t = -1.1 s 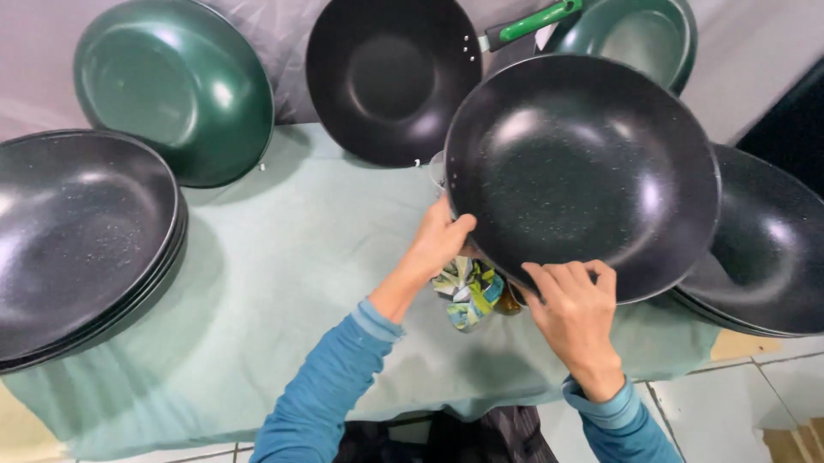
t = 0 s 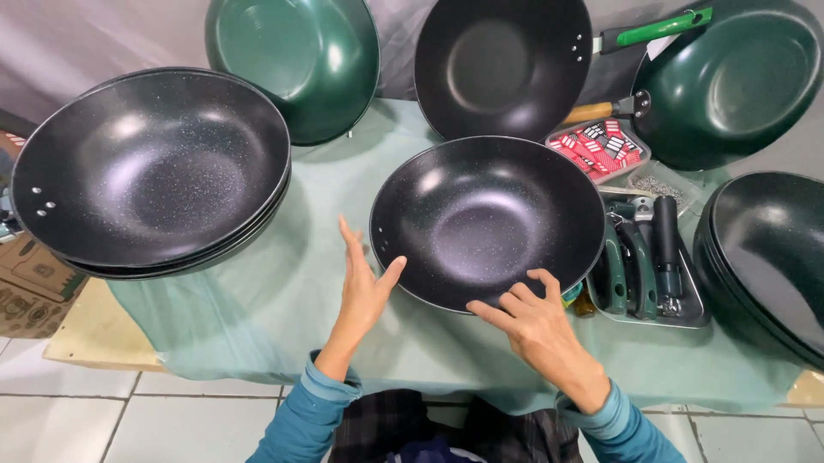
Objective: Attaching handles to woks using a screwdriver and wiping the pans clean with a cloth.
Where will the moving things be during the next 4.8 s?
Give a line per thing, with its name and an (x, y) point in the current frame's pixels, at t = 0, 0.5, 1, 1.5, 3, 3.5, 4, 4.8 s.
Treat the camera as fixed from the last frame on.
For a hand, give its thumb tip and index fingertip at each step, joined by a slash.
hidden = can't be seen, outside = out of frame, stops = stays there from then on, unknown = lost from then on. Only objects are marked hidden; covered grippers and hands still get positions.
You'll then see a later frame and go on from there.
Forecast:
green wok with black speckled interior: (487, 224) (484, 194) (479, 191) (420, 227) (425, 212) (431, 207) stops
black and green handle with metal bracket: (614, 270) (614, 270) (614, 270) (614, 270) (614, 270) (614, 270) (614, 270) (618, 254)
left hand: (400, 258)/(351, 224) (435, 288)/(435, 285) (392, 279)/(398, 286) (335, 263)/(360, 253) (353, 251)/(378, 240) (403, 259)/(415, 272) (426, 280)/(437, 283) (425, 283)/(434, 277)
right hand: (521, 302)/(474, 300) (511, 256)/(500, 261) (486, 223)/(495, 173) (463, 245)/(455, 216) (431, 301)/(439, 259) (455, 272)/(449, 259) (491, 263)/(465, 250) (613, 273)/(619, 253)

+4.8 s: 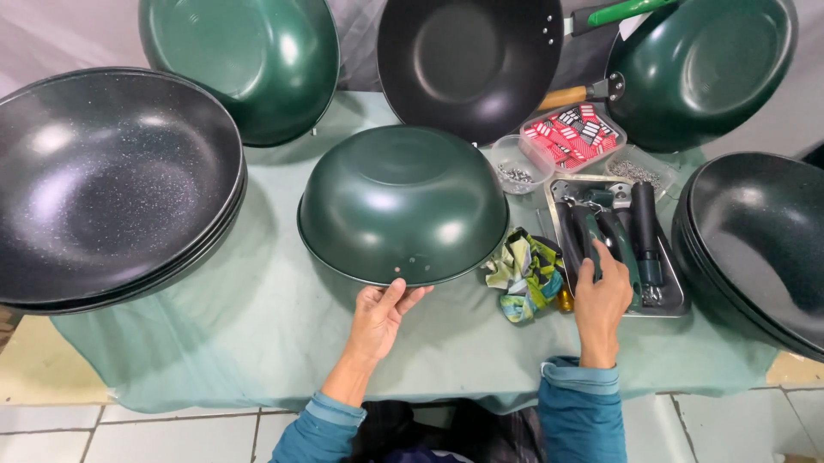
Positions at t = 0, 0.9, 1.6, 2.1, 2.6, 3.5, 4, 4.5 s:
green wok with black speckled interior: (403, 205) (403, 188) (402, 187) (398, 186) (394, 186) (390, 186) stops
black and green handle with metal bracket: (594, 244) (475, 305) (468, 316) (435, 325) (415, 330) (412, 329) (406, 326) (399, 327)
left hand: (399, 286)/(408, 280) (421, 258)/(422, 268) (424, 263)/(427, 245) (412, 260)/(417, 235) (397, 257)/(407, 242) (392, 253)/(405, 254) (392, 246)/(398, 248) (393, 245)/(391, 253)
right hand: (590, 264)/(595, 243) (505, 332)/(493, 297) (479, 368)/(480, 318) (439, 381)/(434, 348) (395, 379)/(410, 347) (393, 375)/(406, 343) (386, 372)/(400, 339) (379, 373)/(393, 340)

